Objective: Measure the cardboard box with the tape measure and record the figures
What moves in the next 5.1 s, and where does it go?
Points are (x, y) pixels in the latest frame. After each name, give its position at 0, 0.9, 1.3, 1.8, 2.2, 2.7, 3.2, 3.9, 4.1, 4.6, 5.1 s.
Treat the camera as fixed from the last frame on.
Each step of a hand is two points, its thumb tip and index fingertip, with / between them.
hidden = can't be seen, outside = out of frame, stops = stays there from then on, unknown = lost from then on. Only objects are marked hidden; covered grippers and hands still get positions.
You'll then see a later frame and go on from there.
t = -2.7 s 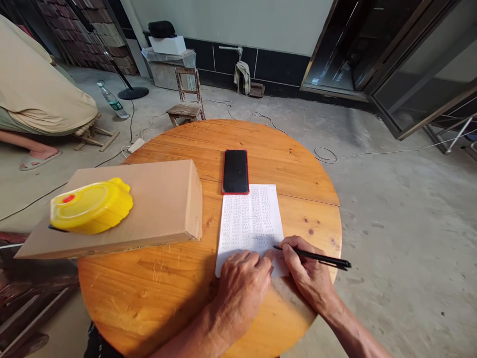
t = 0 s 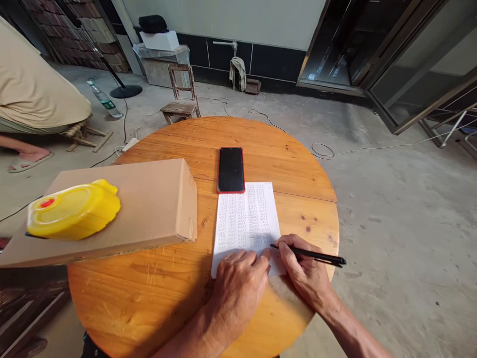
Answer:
black pen: (308, 254) (311, 254) (311, 254) (319, 250) (315, 248) (290, 260) (252, 215) (252, 215) (252, 215) (252, 215) hidden
left hand: (261, 265)/(270, 256) (261, 266)/(270, 255) (262, 265)/(271, 255) (261, 265)/(270, 255) (262, 267)/(270, 257) (238, 303)/(249, 286) (223, 303)/(229, 274) (230, 305)/(235, 270) (228, 304)/(235, 272) (235, 314)/(233, 280) (229, 322)/(228, 284)
right hand: (283, 243)/(278, 251) (285, 243)/(280, 250) (284, 244)/(281, 252) (292, 238)/(288, 249) (290, 233)/(284, 229) (286, 246)/(273, 227) (283, 237)/(263, 216) (266, 240)/(261, 223) (260, 231)/(254, 216) (243, 226)/(243, 210) (60, 244)/(51, 180)

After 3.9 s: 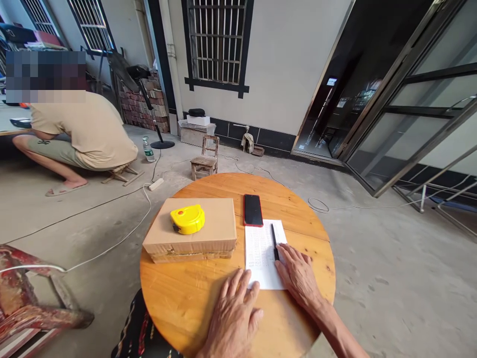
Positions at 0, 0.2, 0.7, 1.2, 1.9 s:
yellow tape measure: (188, 219) (188, 219) (188, 219) (188, 219) (270, 253)
left hand: (257, 310)/(259, 283) (255, 310)/(259, 284) (262, 315)/(258, 290) (260, 316)/(254, 294) (248, 312)/(253, 292)
right hand: (280, 261)/(275, 249) (276, 254)/(270, 243) (268, 242)/(266, 234) (185, 233)/(185, 202) (279, 256)/(257, 242)

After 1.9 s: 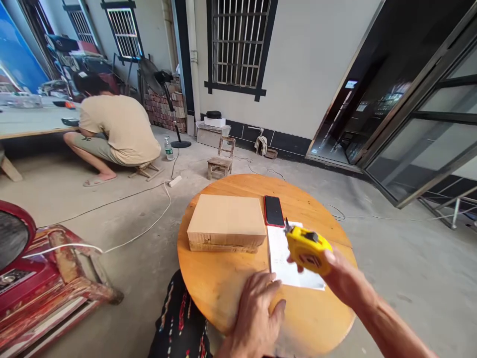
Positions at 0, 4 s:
yellow tape measure: (309, 250) (295, 226)
left hand: (281, 302)/(284, 285) (197, 226)/(200, 219)
right hand: (323, 251)/(294, 239) (286, 224)/(270, 227)

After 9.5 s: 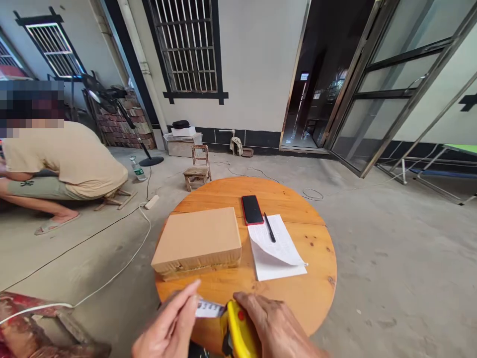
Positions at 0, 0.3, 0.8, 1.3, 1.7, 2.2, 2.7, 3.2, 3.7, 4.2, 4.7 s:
black pen: (269, 228) (269, 228) (269, 228) (272, 223) (297, 230) (310, 259) (304, 250) (362, 272) (308, 256) (320, 262) (281, 253)
yellow tape measure: (240, 331) (218, 247) (189, 222) stops
left hand: (188, 298)/(189, 282) (170, 301)/(172, 276) (189, 269)/(162, 248) (209, 259)/(186, 241) (281, 281)/(284, 274) (269, 289)/(275, 278) (273, 292)/(277, 279) (273, 293)/(277, 281) (272, 292)/(276, 280) (270, 296)/(272, 279) (266, 292)/(268, 275)
right hand: outside/(230, 305) (208, 268)/(203, 237) (257, 221)/(254, 224) (274, 232)/(268, 224) (296, 235)/(286, 233) (307, 271)/(300, 263) (302, 258)/(299, 255) (356, 271)/(348, 258) (299, 258)/(293, 253) (302, 263)/(298, 264) (268, 253)/(264, 258)

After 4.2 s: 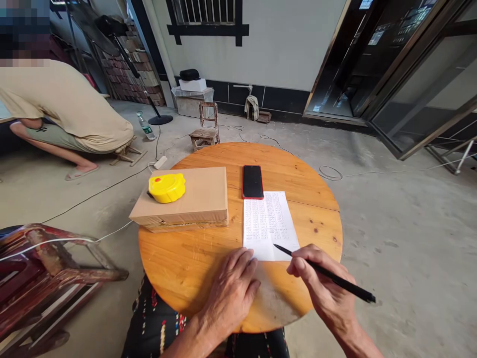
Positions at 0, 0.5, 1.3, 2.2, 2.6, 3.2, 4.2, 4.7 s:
black pen: (324, 271) (268, 238) (259, 235) (257, 236) (261, 236) stops
left hand: (252, 278)/(259, 262) (249, 274)/(255, 257) (246, 269)/(252, 250) stops
right hand: (297, 260)/(291, 260) (258, 236)/(252, 240) (252, 238)/(248, 242) (250, 238)/(247, 245) (253, 238)/(249, 244) stops

